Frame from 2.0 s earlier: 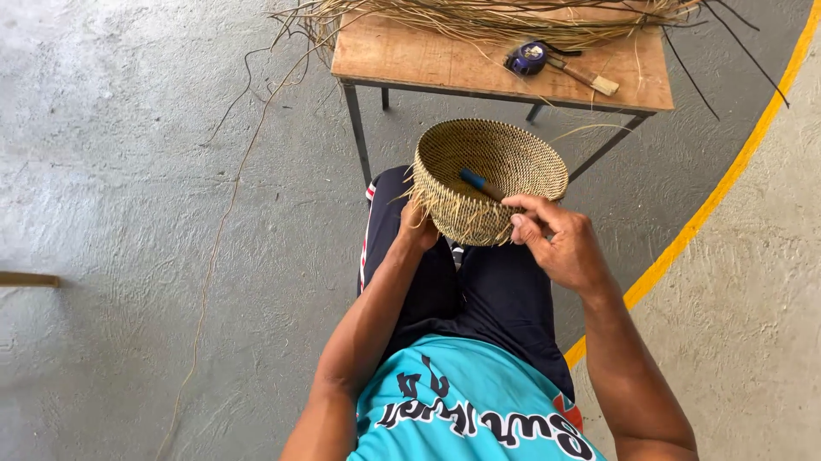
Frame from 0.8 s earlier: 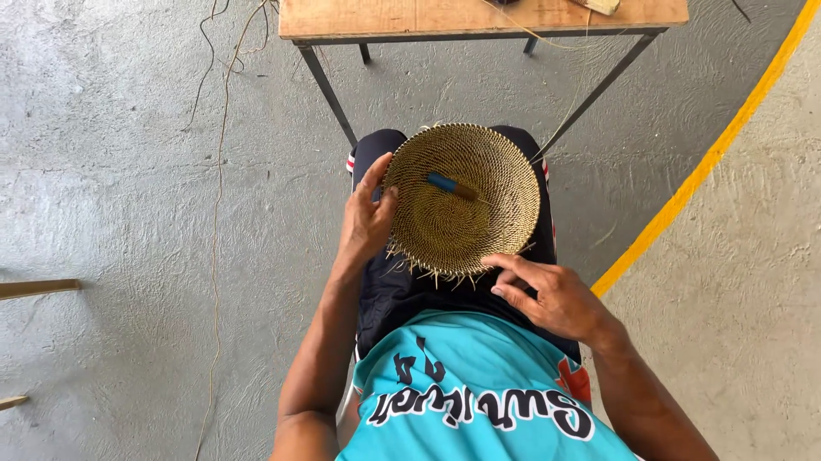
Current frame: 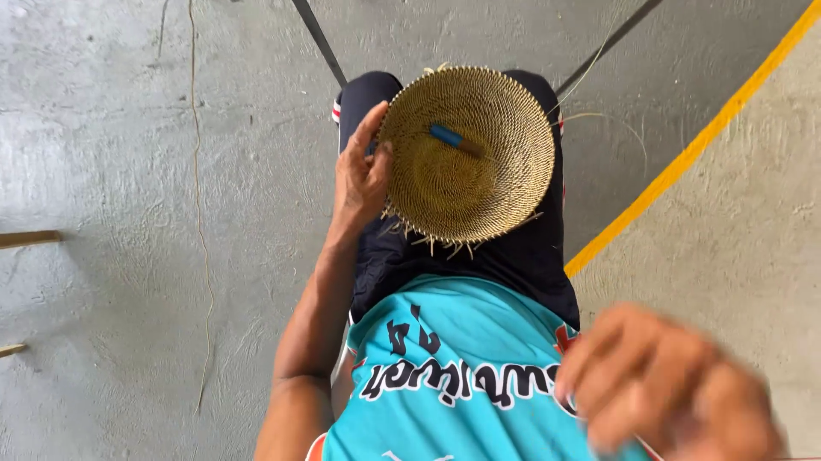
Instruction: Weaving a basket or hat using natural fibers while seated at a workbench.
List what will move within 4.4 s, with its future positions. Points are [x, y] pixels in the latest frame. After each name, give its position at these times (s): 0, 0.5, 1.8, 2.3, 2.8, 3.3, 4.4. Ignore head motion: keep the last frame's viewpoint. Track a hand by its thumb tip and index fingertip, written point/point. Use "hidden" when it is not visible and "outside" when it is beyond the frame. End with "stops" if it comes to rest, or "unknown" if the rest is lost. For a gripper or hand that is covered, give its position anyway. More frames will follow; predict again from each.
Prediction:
woven fiber basket: [464, 155] [460, 153] [449, 138] [447, 137] [442, 133] [449, 140] [448, 138]
blue-handled awl: [457, 141] [438, 161] [425, 175] [427, 158] [424, 157] [436, 161] [435, 159]
pale fiber weaving strand: [616, 120] [616, 136] [588, 97] [594, 102] [599, 108] stops
left hand: [384, 145]/[379, 107] [406, 151]/[406, 124] [470, 238]/[475, 223] [470, 237]/[479, 217] [473, 234]/[480, 213] [484, 234]/[481, 218] [483, 232]/[478, 217]
right hand: [650, 343]/[620, 343] [511, 234]/[500, 217] [601, 177]/[578, 161] unknown

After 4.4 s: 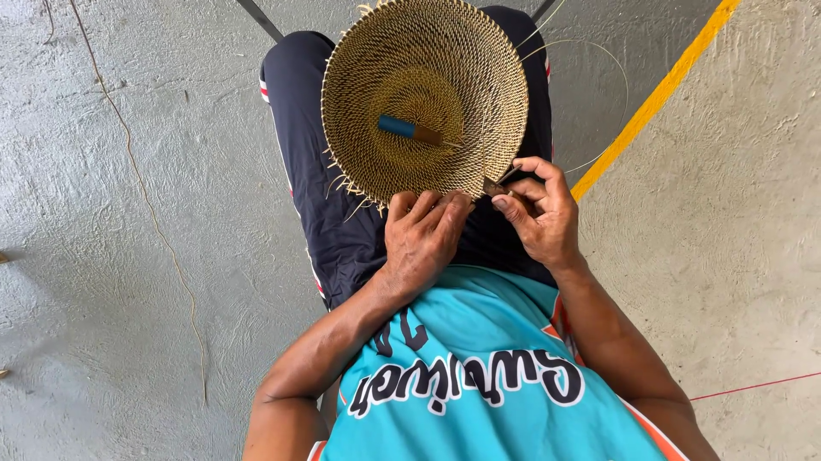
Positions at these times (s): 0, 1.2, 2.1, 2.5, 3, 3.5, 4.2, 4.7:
blue-handled awl: [410, 129] [411, 130] [405, 150] stops
small metal cutter: [495, 190] [520, 184] [489, 201] [494, 199] [502, 193] [510, 189] [522, 187] [537, 191]
right hand: [500, 199]/[519, 165] [524, 195]/[524, 166] [492, 212]/[517, 171] [495, 207]/[518, 170] [505, 199]/[519, 167] [511, 197]/[521, 168] [523, 199]/[523, 172] [538, 199]/[551, 162]

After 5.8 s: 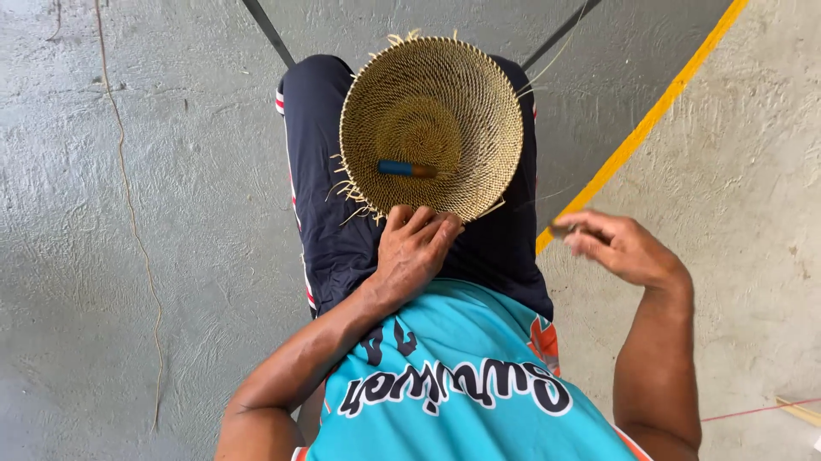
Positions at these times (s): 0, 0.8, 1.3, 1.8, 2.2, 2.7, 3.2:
woven fiber basket: [431, 131] [427, 135] [430, 134] [444, 160] [452, 196] [448, 232] [450, 223]
blue-handled awl: [407, 169] [403, 172] [413, 167] [432, 194] [464, 204] [458, 224] [450, 232]
pale fiber weaving strand: hidden hidden [590, 124] [590, 82] [475, 12] [406, 192] [364, 241]
left hand: [455, 233]/[455, 224] [458, 235]/[456, 221] [468, 231]/[465, 215] [399, 162]/[397, 143] [376, 196]/[363, 161] [437, 160]/[441, 131] [460, 160]/[455, 145]

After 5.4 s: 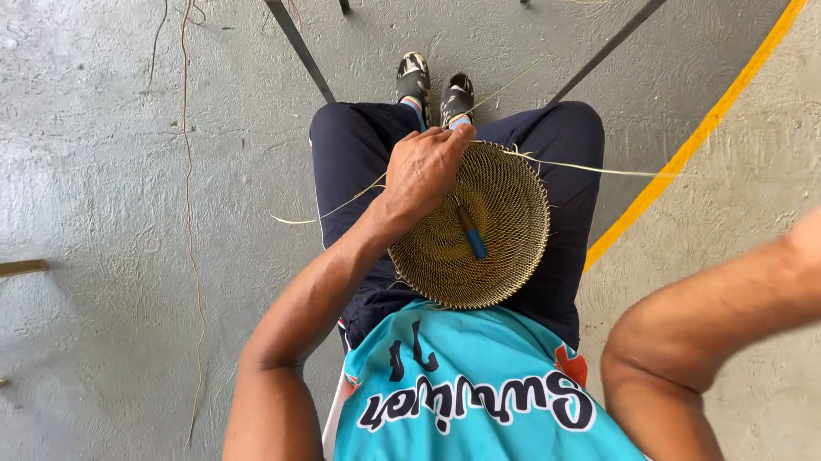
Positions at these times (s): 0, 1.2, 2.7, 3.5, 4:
pale fiber weaving strand: [609, 170] [465, 128] [487, 134] [500, 87] [512, 26]
right hand: [805, 88]/[807, 82] [488, 113]/[486, 113] [481, 124]/[475, 124] [486, 136]/[485, 122] [490, 114]/[493, 111]

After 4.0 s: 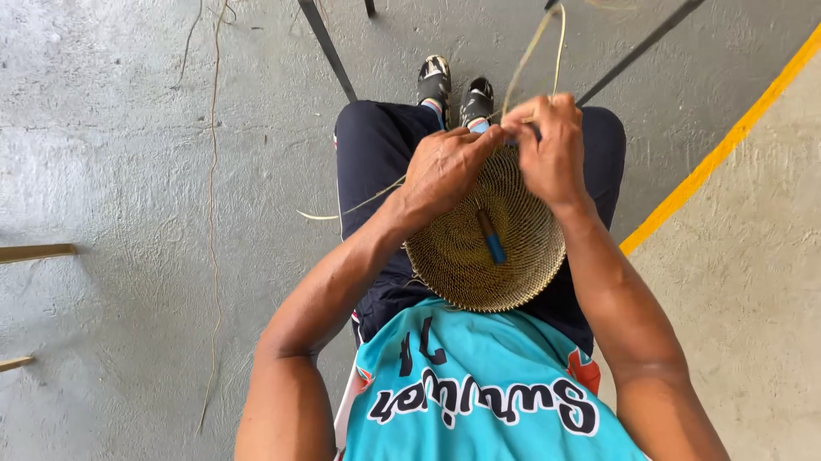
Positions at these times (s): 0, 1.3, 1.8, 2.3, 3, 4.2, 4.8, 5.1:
woven fiber basket: [485, 227] [480, 218] [487, 207] [476, 227] [479, 232] stops
pale fiber weaving strand: [536, 38] [452, 164] [488, 197] [503, 203] [489, 212] [482, 241] [481, 192] [480, 189]
left hand: [479, 156]/[497, 128] [476, 155]/[492, 118] [475, 142]/[480, 132] [468, 135]/[484, 123] [473, 157]/[485, 127] [475, 154]/[488, 111] stops
right hand: [511, 124]/[514, 121] [475, 173]/[470, 164] [430, 281]/[410, 279] [559, 97]/[555, 97] [504, 125]/[507, 119] [494, 138]/[503, 128] [490, 137]/[491, 138] [493, 138]/[492, 140]

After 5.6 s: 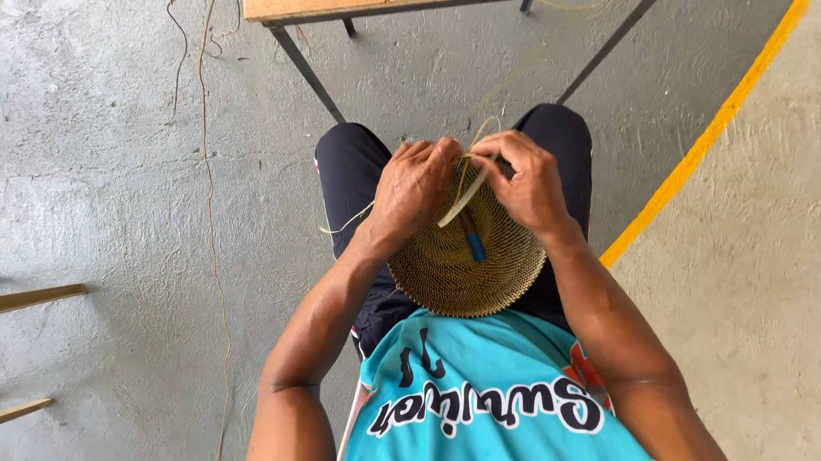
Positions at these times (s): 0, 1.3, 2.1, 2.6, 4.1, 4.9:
pale fiber weaving strand: [460, 201] [447, 198] [533, 19] [460, 54] [433, 265] [452, 210]
left hand: [453, 163]/[452, 152] [447, 156]/[449, 142] [454, 164]/[464, 138] [451, 158]/[468, 137] [452, 150]/[460, 139] [451, 158]/[458, 130]
right hand: [468, 163]/[474, 150] [478, 154]/[484, 141] [479, 135]/[481, 129] [473, 152]/[481, 147] [362, 436]/[348, 413] [472, 129]/[474, 117]

